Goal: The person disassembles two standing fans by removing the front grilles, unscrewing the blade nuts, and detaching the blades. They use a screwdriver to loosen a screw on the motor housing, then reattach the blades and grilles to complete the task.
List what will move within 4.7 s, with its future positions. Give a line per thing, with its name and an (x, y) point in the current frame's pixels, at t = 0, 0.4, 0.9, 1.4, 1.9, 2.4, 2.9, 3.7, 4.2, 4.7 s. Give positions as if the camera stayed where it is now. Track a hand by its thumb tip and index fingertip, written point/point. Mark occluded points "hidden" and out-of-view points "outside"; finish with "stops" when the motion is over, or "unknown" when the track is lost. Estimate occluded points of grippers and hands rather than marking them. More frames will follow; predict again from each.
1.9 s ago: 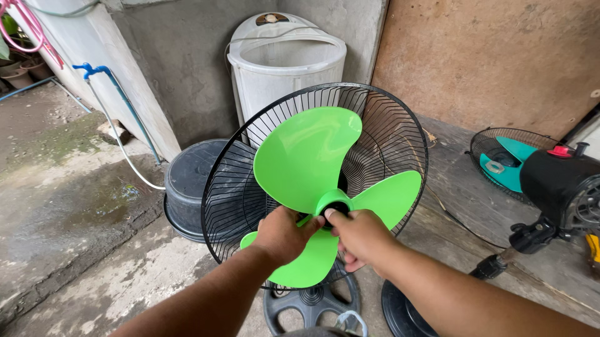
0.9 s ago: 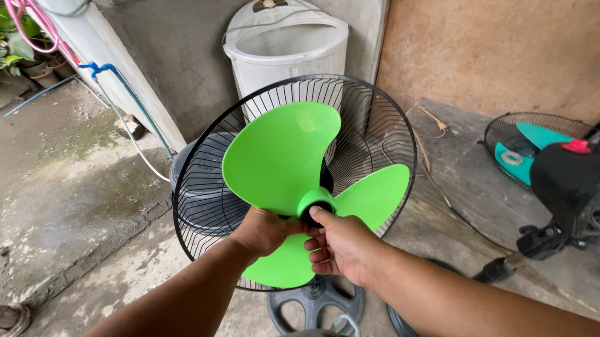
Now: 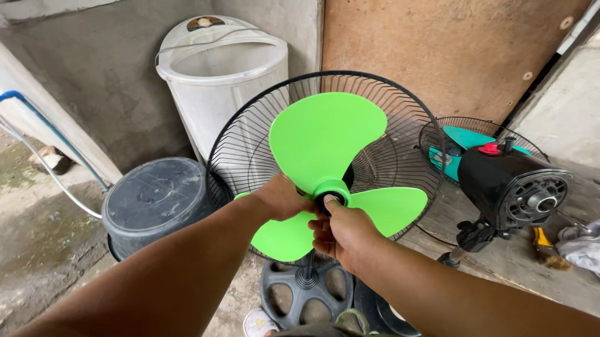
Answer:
green three-blade fan propeller: (328, 187) (322, 171) (313, 170) (319, 175) (322, 184) (330, 179) (329, 177) (318, 176) (322, 177) (324, 177)
black round blade nut: (330, 201) (322, 186) (315, 185) (322, 188) (323, 197) (330, 195) (328, 191) stops
left hand: (317, 214)/(316, 191) (310, 197)/(317, 180) (300, 193)/(310, 180) (311, 198)/(314, 189) (309, 211)/(309, 204) (313, 205)/(317, 194) (313, 205)/(313, 199) (300, 180)/(306, 176) (309, 177)/(302, 181) (309, 180)/(302, 180)
right hand: (329, 197)/(318, 216) (325, 181)/(312, 200) (310, 182)/(305, 207) (312, 192)/(330, 209) (313, 205)/(336, 209) (339, 186)/(322, 209) (325, 185)/(330, 210) (330, 175)/(331, 207) (328, 182)/(322, 205) (322, 184)/(327, 207)

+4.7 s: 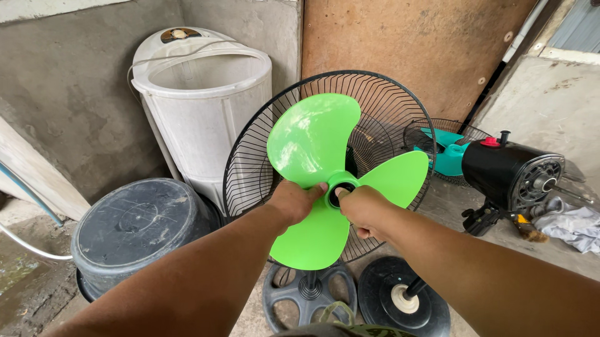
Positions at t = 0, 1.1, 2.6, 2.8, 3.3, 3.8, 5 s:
right hand: (336, 189)/(343, 211) (346, 185)/(340, 207) (348, 187)/(338, 211) (345, 188)/(336, 214) (348, 188)/(336, 204) (340, 188)/(335, 210) (338, 195)/(348, 212)

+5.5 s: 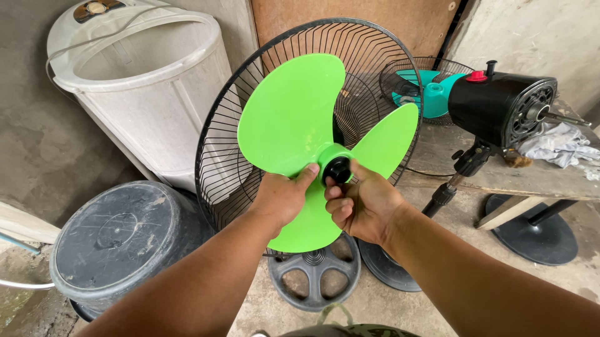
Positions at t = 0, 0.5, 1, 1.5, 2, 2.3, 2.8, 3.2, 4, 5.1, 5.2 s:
left hand: (313, 166)/(305, 173) (313, 170)/(307, 166) (312, 172)/(308, 169) (315, 172)/(310, 168) (316, 156)/(318, 158) (313, 155)/(315, 168) (316, 160)/(317, 173) (319, 152)/(318, 165) (318, 153)/(317, 166) (306, 157)/(312, 155) (307, 157)/(312, 155)
right hand: (352, 160)/(332, 182) (338, 163)/(336, 187) (333, 168)/(336, 193) (336, 170)/(336, 199) (349, 149)/(347, 170) (357, 160)/(347, 181) (352, 177)/(337, 184) (349, 162)/(347, 183) (344, 168)/(350, 186) (337, 161)/(339, 192) (330, 171)/(346, 185)

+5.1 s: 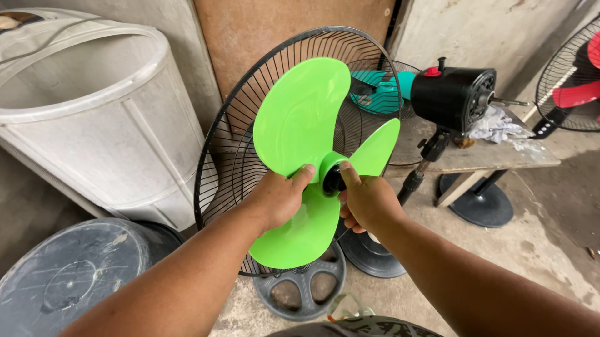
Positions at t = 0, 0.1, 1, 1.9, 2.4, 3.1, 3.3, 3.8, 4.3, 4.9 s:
black round blade nut: (336, 179) (337, 177) (336, 175) (340, 177) (338, 178) (339, 176) (338, 177) (340, 177) (342, 174) (348, 181)
left hand: (310, 167)/(310, 163) (310, 167)/(309, 163) (309, 171)/(300, 175) (310, 171)/(303, 176) (310, 170)/(305, 176) (311, 170)/(305, 181) (311, 170)/(304, 180) (313, 169)/(306, 176) (312, 169)/(307, 179) (314, 168)/(306, 171)
right hand: (337, 166)/(340, 196) (332, 177)/(346, 188) (337, 169)/(345, 187) (349, 169)/(346, 188) (340, 174)/(340, 190) (339, 172)/(340, 180) (350, 169)/(340, 185) (347, 170)/(341, 178) (337, 176)/(341, 179) (363, 171)/(347, 191)

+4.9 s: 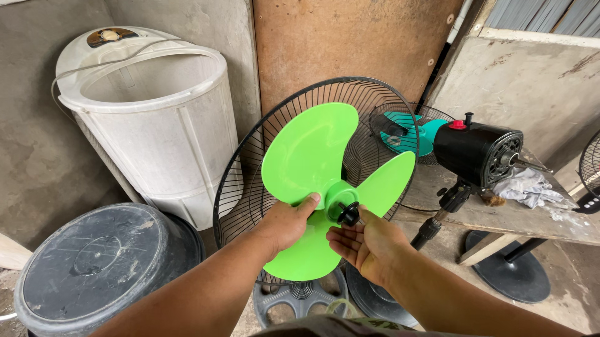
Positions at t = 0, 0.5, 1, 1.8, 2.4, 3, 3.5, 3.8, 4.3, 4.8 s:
green three-blade fan propeller: (337, 197) (338, 199) (340, 199) (343, 196) (334, 200) (329, 200) (326, 206) (330, 202) (326, 208) (329, 200)
black round blade nut: (349, 214) (374, 235) (405, 232) (380, 208) hidden hidden hidden hidden hidden (319, 247)
left hand: (317, 195)/(312, 197) (336, 204)/(331, 195) (348, 215)/(334, 203) (349, 213)/(334, 196) (330, 223)/(326, 205) (321, 220)/(319, 196) (300, 188)/(299, 183) (297, 219)/(303, 198) (253, 180)/(253, 170) (254, 138)/(261, 123)
right hand: (364, 207)/(346, 224) (383, 228)/(379, 239) (420, 232)/(391, 227) (365, 211)/(368, 183) (340, 217)/(341, 190) (343, 206)/(353, 191) (341, 210)/(352, 206) (347, 202)/(349, 186) (332, 239)/(363, 217) (304, 207)/(347, 192)

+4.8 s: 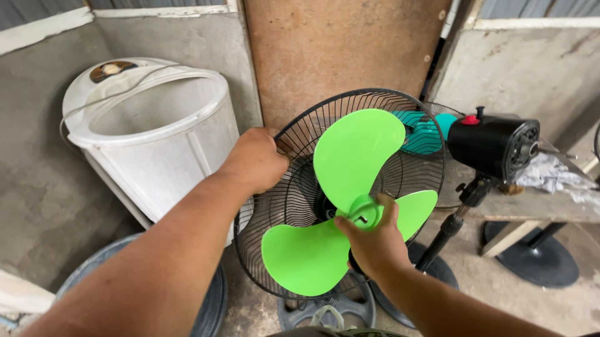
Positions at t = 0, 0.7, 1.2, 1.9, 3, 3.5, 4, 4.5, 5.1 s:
green three-blade fan propeller: (361, 213) (362, 216) (366, 217) (367, 226) (375, 225) (413, 232) (463, 218) (521, 154) (531, 155)
black round blade nut: (356, 262) (359, 250) (375, 263) (400, 284) hidden hidden (481, 264) (568, 189) (590, 163)
black standing fan with wire rear grille and spoked base: (337, 195) (341, 184) (338, 197) (333, 203) (330, 209) (332, 192) (346, 199) (396, 228) (396, 228)
left hand: (280, 157)/(284, 141) (282, 148)/(283, 145) (282, 151)/(281, 139) (303, 151)/(300, 163) (364, 142)/(368, 123) (336, 112)/(338, 104) (344, 115)/(348, 107) (475, 133)/(464, 134) (560, 172)/(529, 138)
right hand: (337, 222)/(377, 202) (340, 207)/(373, 208) (344, 230)/(374, 206) (381, 237)/(389, 252) (351, 234)/(386, 203) (388, 232)/(411, 221) (456, 217)/(440, 224) (535, 154)/(499, 152) (568, 127)/(507, 125)

